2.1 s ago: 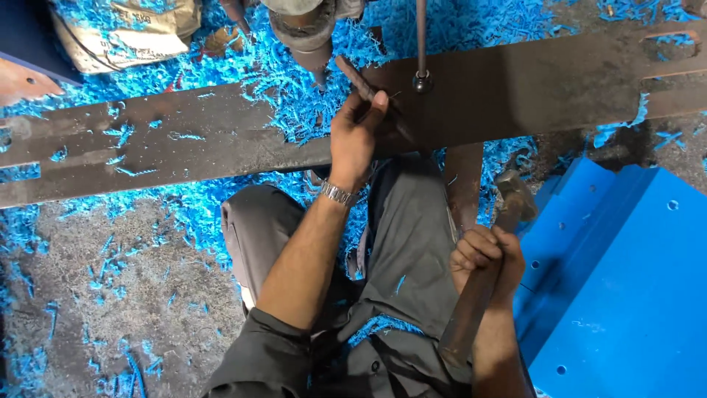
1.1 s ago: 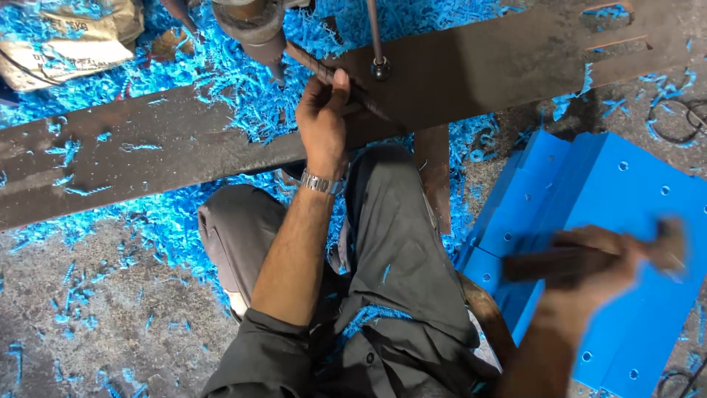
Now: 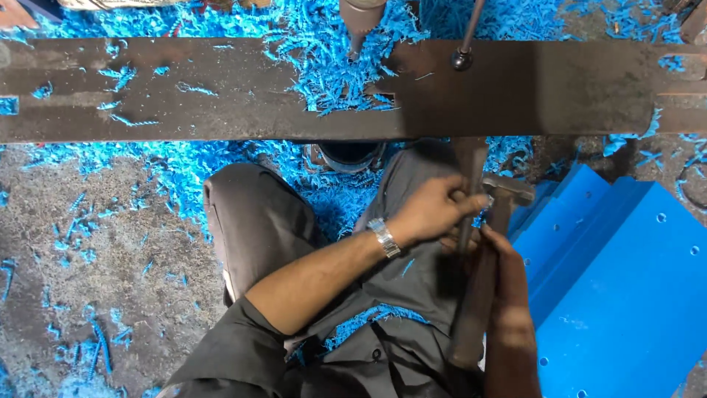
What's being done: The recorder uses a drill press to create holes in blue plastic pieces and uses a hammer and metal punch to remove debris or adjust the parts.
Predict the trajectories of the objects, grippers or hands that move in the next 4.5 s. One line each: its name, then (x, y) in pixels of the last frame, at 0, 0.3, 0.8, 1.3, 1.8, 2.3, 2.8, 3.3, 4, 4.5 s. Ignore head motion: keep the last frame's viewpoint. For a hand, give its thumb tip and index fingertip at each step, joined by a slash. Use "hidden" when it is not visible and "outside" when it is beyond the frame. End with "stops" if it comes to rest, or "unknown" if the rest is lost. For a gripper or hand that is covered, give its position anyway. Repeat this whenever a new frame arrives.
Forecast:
metal punch rod: (472, 205) (482, 204) hidden hidden hidden (489, 190) (360, 178) hidden hidden hidden
left hand: (483, 201)/(470, 202) (475, 226)/(466, 198) (246, 54)/(251, 53) (201, 52)/(207, 48) (201, 61)/(206, 56) (222, 67)/(219, 56) (211, 61)/(209, 57) (189, 57)/(197, 53) (230, 66)/(225, 60) (311, 86)/(300, 45)
right hand: (486, 224)/(474, 235) (508, 223)/(482, 228) (457, 184)/(458, 191) (403, 152)/(405, 157) (436, 163)/(438, 164) (500, 207)/(499, 203) (373, 196)/(374, 186) (343, 139)/(348, 120) (335, 162)/(347, 145) (333, 259)/(334, 240)

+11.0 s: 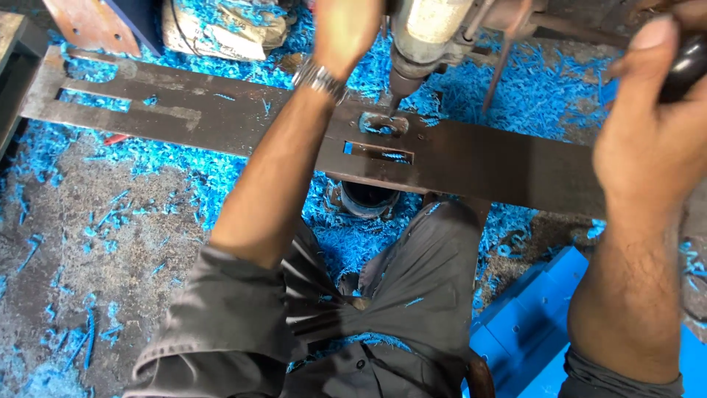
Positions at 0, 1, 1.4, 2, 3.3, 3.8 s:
blue plastic strip with two holes: hidden (592, 371) (592, 371) (577, 377) (346, 315) (258, 239)
drill press feed lever with black knob: (619, 44) (487, 127) (475, 118) stops
left hand: (375, 0)/(366, 4) (352, 192)/(348, 187) (381, 216)/(377, 211) (391, 243)/(388, 237) (338, 331)/(371, 261) (261, 285)/(259, 214)
right hand: (652, 52)/(650, 38) (472, 177)/(497, 157) (558, 342)/(600, 348) (522, 340)/(590, 373) (379, 329)/(360, 281) (487, 170)/(492, 158)

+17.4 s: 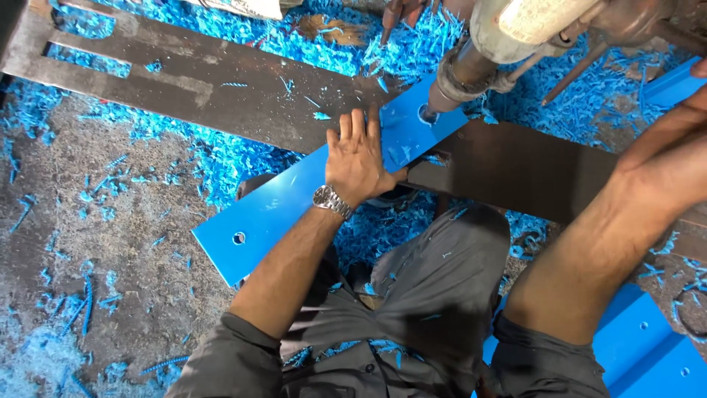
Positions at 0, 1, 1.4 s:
drill press feed lever with black knob: (685, 42) (676, 54) (674, 59)
right hand: outside/(702, 91) outside/(689, 106) outside/(697, 126)

